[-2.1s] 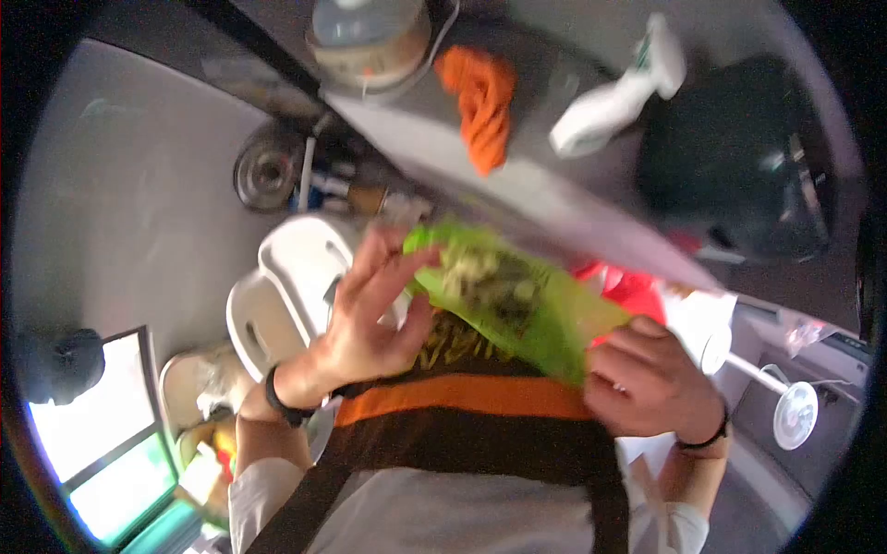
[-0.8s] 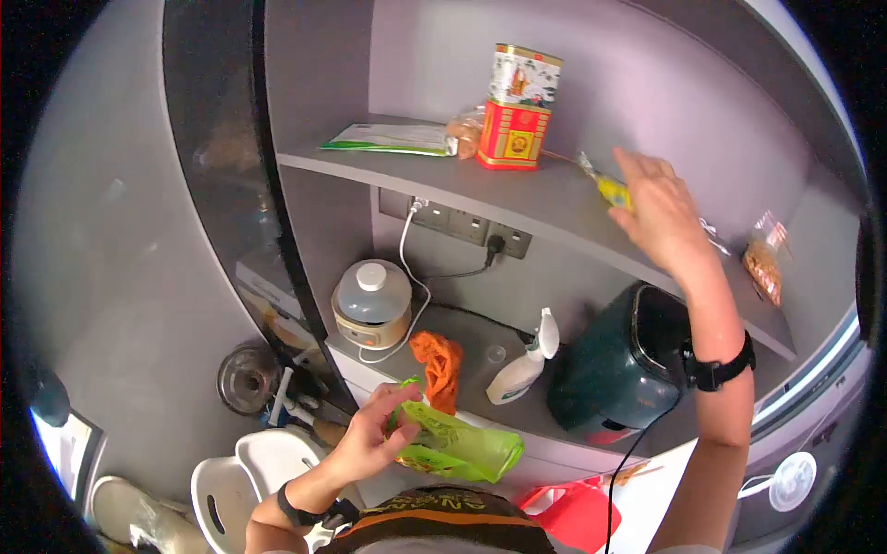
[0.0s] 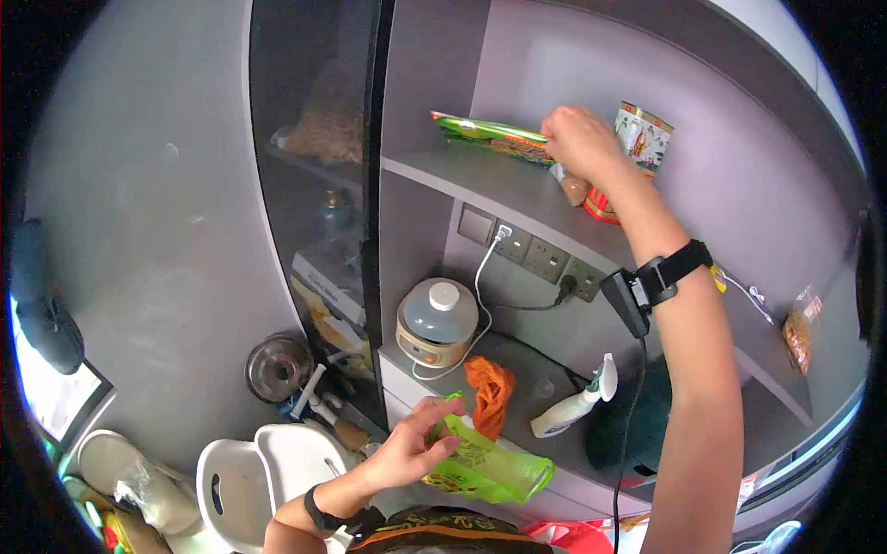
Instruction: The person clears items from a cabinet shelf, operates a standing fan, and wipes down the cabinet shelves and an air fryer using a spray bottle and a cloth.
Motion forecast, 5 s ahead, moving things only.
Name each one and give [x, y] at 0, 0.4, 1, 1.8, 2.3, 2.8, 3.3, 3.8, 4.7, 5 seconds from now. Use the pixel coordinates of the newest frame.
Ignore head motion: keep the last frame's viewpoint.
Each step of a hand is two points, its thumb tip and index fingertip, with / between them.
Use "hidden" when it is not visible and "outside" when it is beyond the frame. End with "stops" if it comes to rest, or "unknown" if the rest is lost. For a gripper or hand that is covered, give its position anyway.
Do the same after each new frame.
green plastic bag: [485, 464] [475, 445] [429, 445] [451, 520] hidden hidden hidden hidden hidden hidden
flat green and white pouch: [492, 137] [474, 155] [478, 170] stops
clear zip bag of dried food: [798, 332] [798, 332] [798, 332] [798, 332] [798, 332] [798, 332] [816, 356] [836, 391] hidden hidden
left hand: [453, 438]/[463, 401] [453, 426]/[460, 390] [466, 456]/[468, 406] [449, 535]/[424, 507] outside unknown
right hand: [557, 143]/[553, 139] [533, 158]/[528, 156] [470, 475]/[477, 431] [455, 516]/[444, 505] [459, 550]/[441, 541] unknown

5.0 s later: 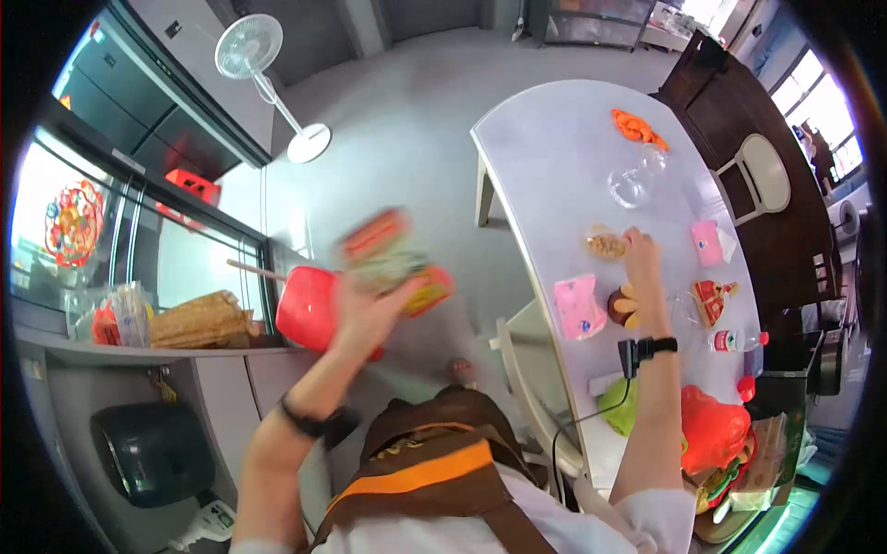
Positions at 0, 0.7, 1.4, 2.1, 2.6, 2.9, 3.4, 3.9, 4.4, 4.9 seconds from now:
red and white tin: [395, 263] [552, 274] stops
clear zip bag of dried food: [606, 244] hidden hidden hidden hidden hidden hidden hidden hidden [412, 457]

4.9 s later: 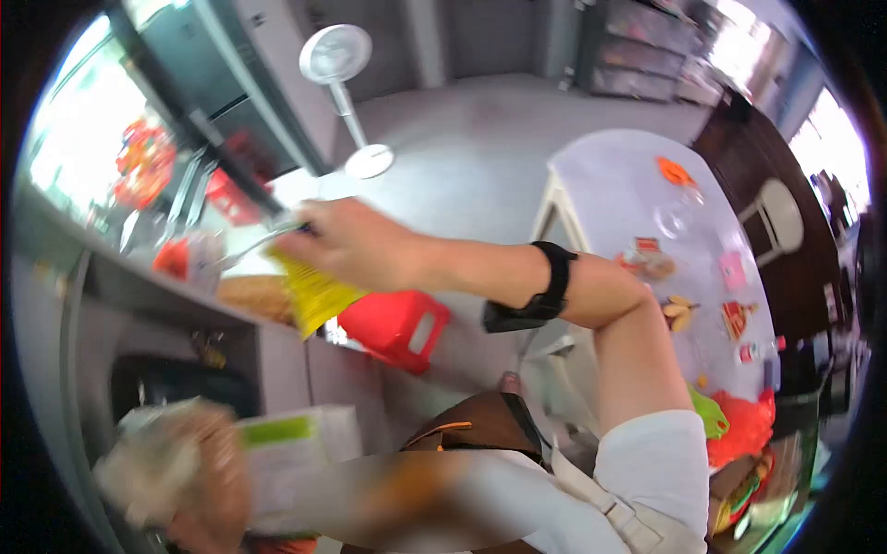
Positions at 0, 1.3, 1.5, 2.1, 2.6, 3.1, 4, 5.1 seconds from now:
yellow packet: [316, 288] hidden hidden hidden hidden hidden [676, 281] hidden
flat green and white pouch: [294, 464] hidden hidden hidden hidden hidden [624, 228] [624, 228]
knotted bag of brown powder: [173, 464] hidden hidden hidden hidden hidden [606, 220] [606, 220]
small white and orange tube: [45, 274] [45, 274] [45, 274] [48, 277] [52, 273] [34, 304] hidden hidden
left hand: [149, 465]/[157, 438] [321, 149]/[303, 116] [135, 411]/[116, 405] outside [268, 546]/[257, 542] [263, 509]/[257, 506] [487, 313]/[489, 307] outside
right hand: [281, 241]/[306, 238] [652, 141]/[649, 135] [265, 166]/[240, 162] unknown

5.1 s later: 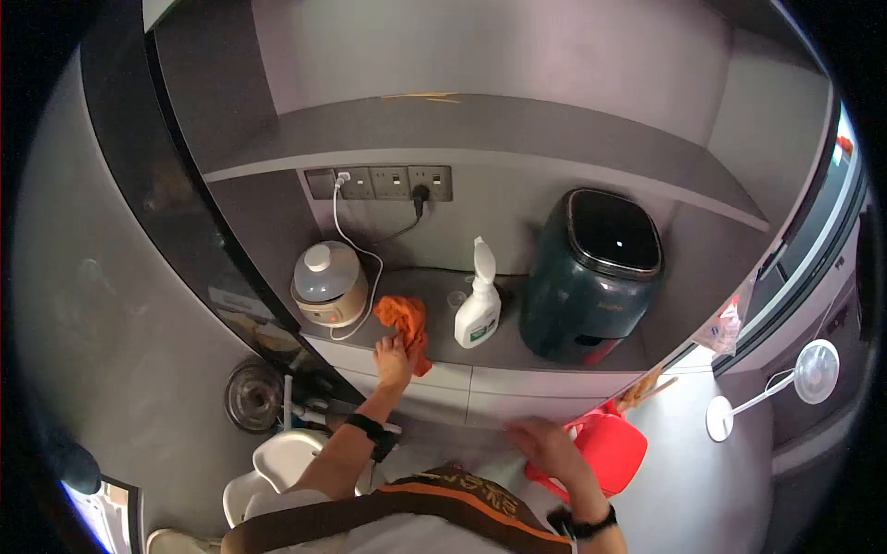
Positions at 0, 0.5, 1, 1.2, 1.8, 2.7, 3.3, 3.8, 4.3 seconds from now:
orange cloth: [405, 327] [446, 329] [557, 419] [564, 412] [551, 412] [631, 501] [689, 515] [677, 510] [693, 497]
thin wooden sticks: [427, 96] [427, 96] [445, 101] [441, 103] [401, 105] [725, 411] [670, 428] [629, 405] hidden
left hand: [405, 336]/[394, 321] [425, 309]/[424, 291] [432, 99]/[444, 93] [426, 98]/[429, 96] [400, 99]/[402, 95] [750, 417]/[760, 412] [681, 423]/[678, 425] [632, 404]/[631, 408] [631, 403]/[631, 407]
right hand: [516, 435]/[514, 422] [430, 344]/[429, 308] [539, 397]/[539, 382] [543, 390]/[551, 386] [538, 407]/[546, 384] [655, 521]/[676, 489] [706, 516]/[721, 497] [688, 506]/[688, 498] [702, 493]/[702, 486]

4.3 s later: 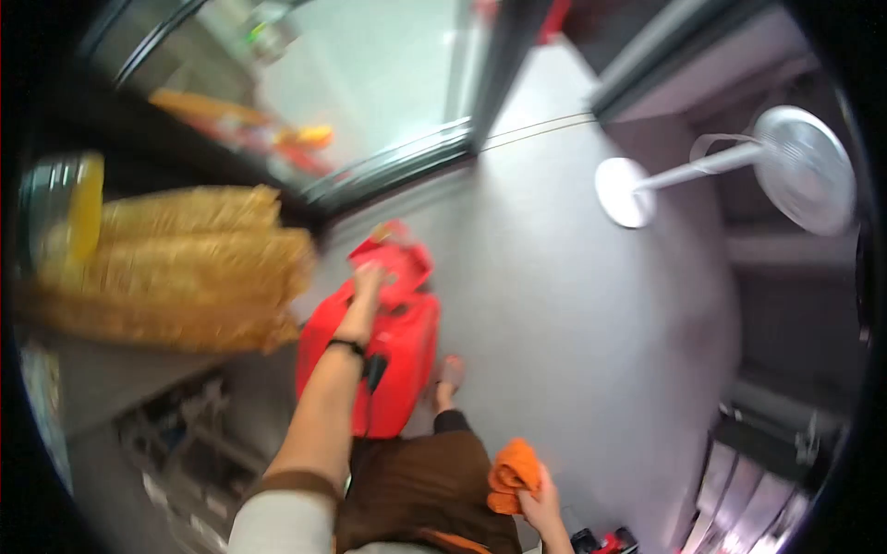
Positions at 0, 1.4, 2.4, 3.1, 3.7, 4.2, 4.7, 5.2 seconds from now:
orange cloth: [514, 475] hidden [717, 224] [718, 240] [708, 257] [694, 268] [697, 265] [705, 270]

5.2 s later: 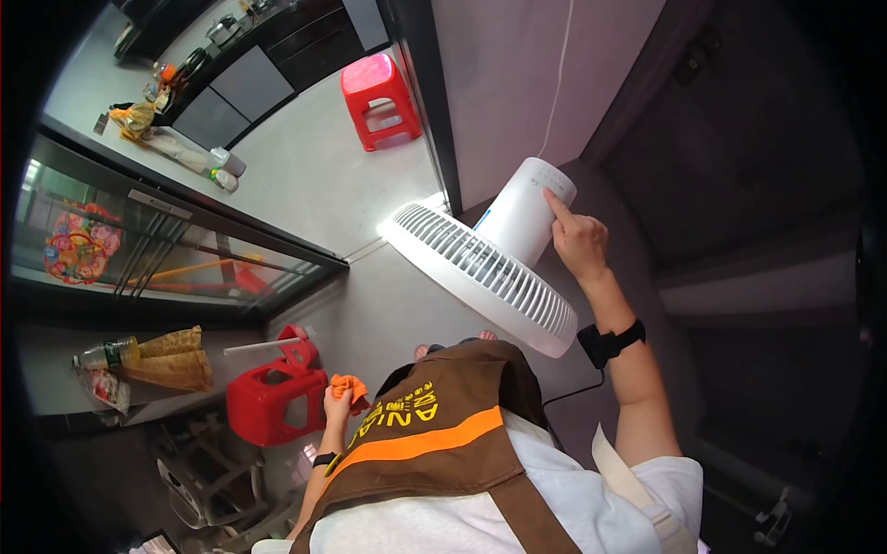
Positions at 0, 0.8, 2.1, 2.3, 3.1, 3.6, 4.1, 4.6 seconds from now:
orange cloth: [349, 391] [349, 419] [190, 508] [160, 496] [53, 406] [55, 366] [58, 385] [55, 366]
left hand: [348, 385]/[342, 381] [349, 415]/[339, 412] [186, 513]/[187, 504] [162, 499]/[162, 490] [81, 442]/[79, 441] [68, 426]/[65, 420] stops
right hand: [563, 216]/[548, 188] [624, 214]/[615, 183] [163, 493]/[157, 490] [155, 498]/[148, 494] unknown

